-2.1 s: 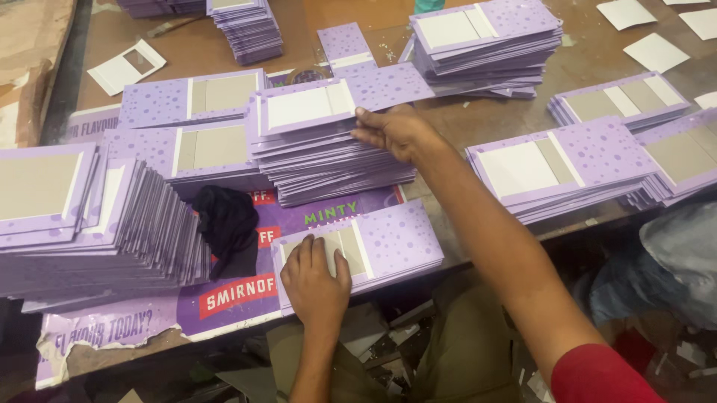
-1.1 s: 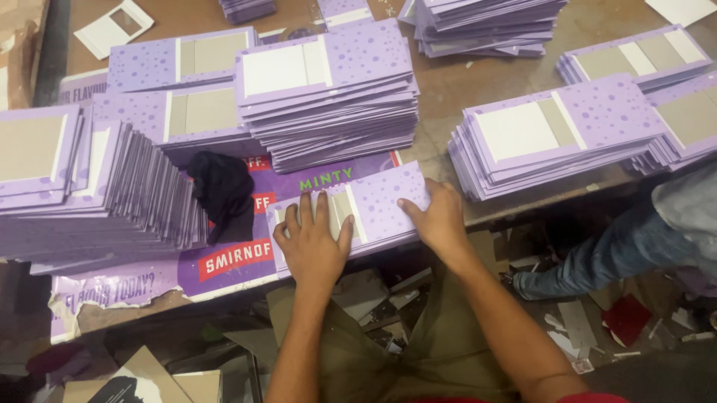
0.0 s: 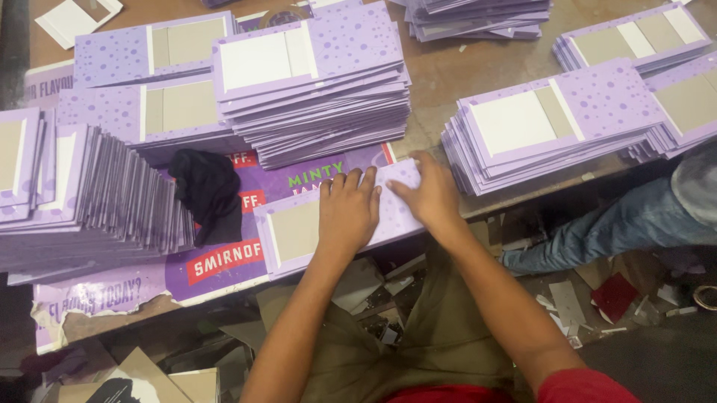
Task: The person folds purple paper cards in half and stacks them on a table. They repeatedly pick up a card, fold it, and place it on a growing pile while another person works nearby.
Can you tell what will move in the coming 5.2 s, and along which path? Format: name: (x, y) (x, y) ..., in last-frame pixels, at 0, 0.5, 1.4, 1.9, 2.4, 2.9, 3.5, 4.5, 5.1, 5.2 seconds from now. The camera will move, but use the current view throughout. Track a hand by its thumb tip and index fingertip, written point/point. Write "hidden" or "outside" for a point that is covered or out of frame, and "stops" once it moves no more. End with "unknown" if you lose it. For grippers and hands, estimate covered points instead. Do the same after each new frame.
purple dotted card with grey panel and red lettering: (341, 214) (345, 214) (341, 219) (339, 215) (337, 217) (336, 219) (333, 222) (348, 222) stops
left hand: (379, 192)/(372, 168) (382, 192)/(369, 168) (401, 239)/(369, 172) (400, 239)/(369, 172) (400, 238)/(370, 174) (400, 239)/(369, 173) (394, 244)/(366, 173) (375, 240)/(381, 229) (401, 259)/(395, 209) (398, 255)/(385, 187)
right hand: (390, 185)/(415, 156) (402, 215)/(426, 168) (399, 211)/(417, 174) (397, 207)/(413, 187) (380, 179)/(400, 172) (380, 173)/(406, 173) (397, 226)/(413, 201) (442, 166)/(410, 163) (402, 196)/(408, 158) (401, 193)/(407, 160)

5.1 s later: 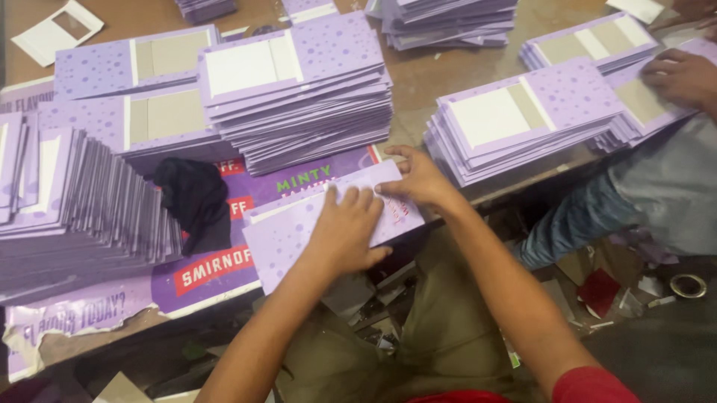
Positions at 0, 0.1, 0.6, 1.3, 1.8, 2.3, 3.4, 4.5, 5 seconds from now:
purple dotted card with grey panel and red lettering: (334, 224) (332, 221) (327, 219) (321, 218) (322, 220) (322, 219) (316, 230) (323, 223) (315, 218)
left hand: (383, 249)/(373, 200) (379, 245)/(362, 179) (374, 241)/(348, 178) (372, 242)/(349, 179) (373, 243)/(347, 181) (324, 202)/(311, 182) (330, 214)/(313, 190) (327, 209)/(302, 189) (325, 234)/(328, 217)
right hand: (380, 188)/(384, 152) (379, 186)/(383, 154) (366, 173)/(379, 160) (379, 206)/(394, 186) (380, 217)/(390, 179) (382, 212)/(386, 192) (327, 270)/(337, 221) (367, 234)/(352, 234) (416, 184)/(365, 182)

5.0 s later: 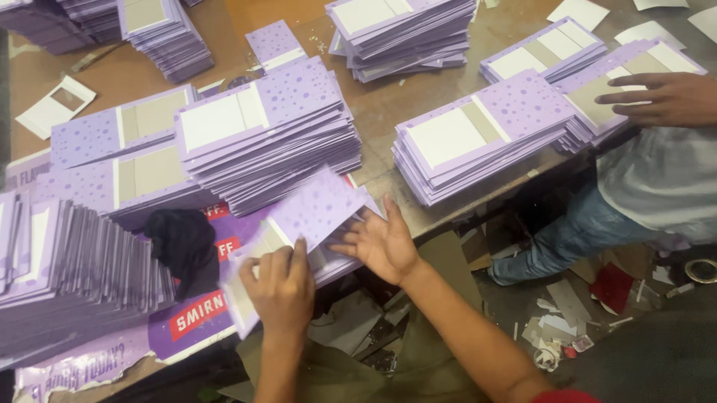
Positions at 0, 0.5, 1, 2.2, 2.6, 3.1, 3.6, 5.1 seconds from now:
purple dotted card with grey panel and red lettering: (291, 241) (300, 241) (304, 234) (306, 240) (307, 238) (305, 242) (292, 239) (241, 162)
left hand: (303, 255)/(302, 238) (331, 263)/(316, 242) (332, 264)/(315, 239) (328, 265)/(307, 231) (327, 263)/(309, 232) (326, 261)/(312, 228) (331, 266)/(311, 233) (248, 225)/(239, 212)
right hand: (383, 198)/(337, 202) (367, 233)/(359, 220) (347, 241)/(343, 223) (324, 264)/(325, 241) (362, 230)/(360, 218) (356, 237)/(349, 213) (317, 280)/(318, 227) (334, 310)/(326, 303)

